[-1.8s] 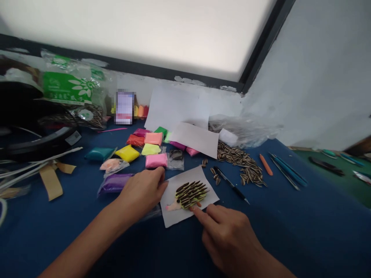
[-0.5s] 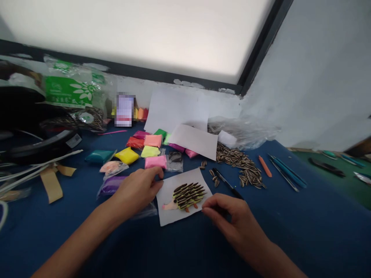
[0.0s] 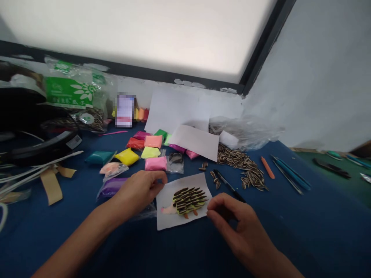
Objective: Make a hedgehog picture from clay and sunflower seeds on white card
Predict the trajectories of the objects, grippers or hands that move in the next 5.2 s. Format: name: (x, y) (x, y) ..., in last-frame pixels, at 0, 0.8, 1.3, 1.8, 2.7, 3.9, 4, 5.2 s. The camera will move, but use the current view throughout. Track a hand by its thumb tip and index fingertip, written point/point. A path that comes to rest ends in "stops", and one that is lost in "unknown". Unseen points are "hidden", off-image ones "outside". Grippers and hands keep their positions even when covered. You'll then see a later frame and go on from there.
white card with clay and seed hedgehog: (184, 201) (187, 205) (187, 203) (187, 205) (187, 205) (187, 205) (187, 205) (169, 190)
bag of orange-brown clay: hidden (144, 211) (144, 211) (144, 211) (144, 211) (202, 207) (207, 210) (211, 187)
left hand: (160, 184)/(165, 188) (170, 165)/(166, 179) (168, 164)/(163, 179) (169, 181)/(166, 181) (165, 187)/(164, 187) (212, 213)/(202, 195) (220, 214)/(210, 208) (164, 163)/(157, 165)
right hand: (209, 209)/(208, 219) (219, 192)/(222, 206) (219, 193)/(226, 213) (200, 240)/(196, 249) (194, 248)/(197, 262) (219, 206)/(212, 217) (216, 204)/(217, 219) (215, 183)/(212, 181)

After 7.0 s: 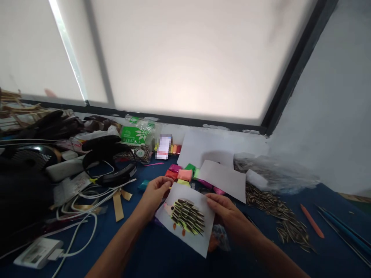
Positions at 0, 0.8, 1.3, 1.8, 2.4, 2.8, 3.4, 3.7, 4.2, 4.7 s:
white card with clay and seed hedgehog: (186, 216) (180, 188) (163, 183) (150, 185) (145, 179) stops
bag of teal clay: (144, 185) (144, 185) (144, 185) (144, 185) (144, 185) (171, 193) (191, 189) stops
bag of yellow clay: (164, 187) (164, 187) (164, 187) (164, 187) (164, 187) (164, 187) (164, 187) (164, 187) (201, 201) (206, 199)
bag of pink clay: (202, 201) (202, 201) hidden hidden hidden hidden (219, 218) (225, 218) (222, 205) (231, 211)
right hand: (204, 199)/(200, 198) (193, 179)/(188, 177) (175, 176)/(170, 175) (158, 166)/(157, 166) (160, 177)/(162, 170) (177, 194)/(175, 188) (211, 200)/(207, 197) (241, 228)/(233, 224) (225, 213)/(223, 213) (234, 200)/(230, 197)

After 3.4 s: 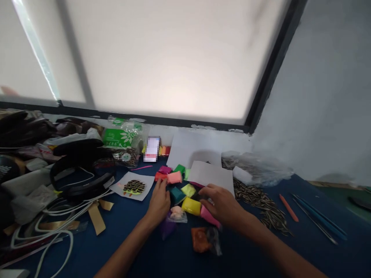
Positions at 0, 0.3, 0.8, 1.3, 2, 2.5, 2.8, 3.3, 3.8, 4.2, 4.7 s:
bag of orange-brown clay: (205, 240) (205, 240) (205, 240) (205, 240) (199, 223) (196, 211) (196, 212) stops
blank white paper sheet: (212, 177) (212, 177) (212, 177) (212, 174) (212, 188) (212, 202) (216, 237) (213, 254) (216, 262) (212, 271) (212, 270)
bag of yellow clay: (192, 206) (192, 206) (192, 201) (196, 199) stops
bag of pink clay: (210, 215) (215, 215) (212, 203) (221, 209) stops
left hand: (166, 190)/(168, 178) (168, 181)/(172, 175) (185, 210)/(192, 197) (195, 212)/(202, 201) (195, 228)/(199, 220) (203, 217)/(206, 219) (200, 216)/(196, 209) (205, 219)/(208, 217) (198, 241)/(203, 235) (193, 235)/(194, 238) (192, 235)/(190, 248)
right hand: (201, 199)/(198, 196) (230, 223)/(224, 220) (216, 210)/(214, 210) (223, 196)/(220, 194) (239, 208)/(232, 191) (232, 225)/(223, 232) outside (226, 239)/(223, 218) (231, 241)/(228, 241) (232, 242)/(235, 249) (232, 244)/(230, 251)

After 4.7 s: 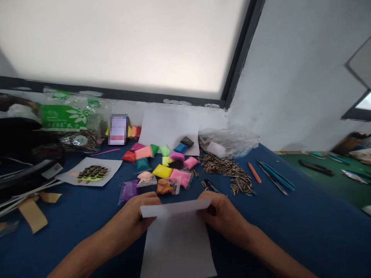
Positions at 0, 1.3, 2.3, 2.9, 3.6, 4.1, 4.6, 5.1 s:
blank white paper sheet: (177, 238) (178, 250) (180, 253) (182, 257) (185, 256) (194, 229) (170, 245) (175, 258)
left hand: (160, 209)/(157, 222) (173, 221)/(174, 229) (181, 225)/(182, 239) (186, 227)/(180, 245) (187, 223)/(180, 239) (176, 205)/(169, 218) (168, 198)/(158, 209) (178, 213)/(172, 226)
right hand: (201, 210)/(198, 217) (191, 213)/(196, 223) (189, 208)/(200, 226) (186, 217)/(191, 231) (189, 212)/(194, 222) (206, 189)/(212, 197) (194, 219)/(199, 226) (185, 226)/(192, 238)

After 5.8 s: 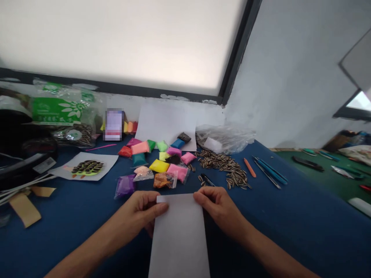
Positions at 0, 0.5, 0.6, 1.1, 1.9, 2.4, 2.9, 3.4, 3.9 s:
bag of orange-brown clay: (164, 181) (164, 181) (164, 181) (167, 182) (163, 172) (160, 167) (160, 170) stops
blank white paper sheet: (180, 236) (152, 228) (149, 230) (168, 235) (172, 231) stops
bag of pink clay: (177, 172) (177, 172) (177, 172) (177, 172) (185, 169) (174, 163) stops
left hand: (175, 204)/(170, 215) (157, 191)/(148, 199) (157, 193)/(144, 201) (156, 185)/(162, 186) (182, 176)/(189, 175) (173, 184)/(169, 186) (176, 191)/(176, 188) (163, 184)/(166, 188) (164, 180)/(164, 187)
right hand: (190, 193)/(197, 209) (176, 244)/(178, 253) (181, 246)/(182, 254) (195, 200)/(191, 202) (195, 200)/(193, 206) (195, 202)/(192, 207) (195, 202)/(191, 207) (215, 195)/(211, 189) (220, 193)/(215, 189)

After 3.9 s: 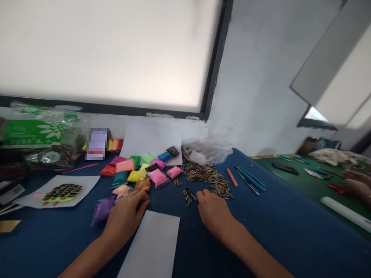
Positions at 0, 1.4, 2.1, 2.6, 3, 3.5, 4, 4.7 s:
black pen: (192, 195) (224, 202) (263, 195) (257, 186) (242, 180) stops
left hand: (147, 198)/(147, 205) (177, 198)/(176, 205) (181, 197)/(181, 205) (184, 201)/(184, 208) stops
right hand: (203, 204)/(198, 202) (227, 215)/(218, 206) (267, 210)/(257, 199) (269, 206)/(259, 193) (261, 201)/(250, 191) (257, 199)/(246, 188) (254, 195)/(244, 186) (239, 190)/(241, 185)

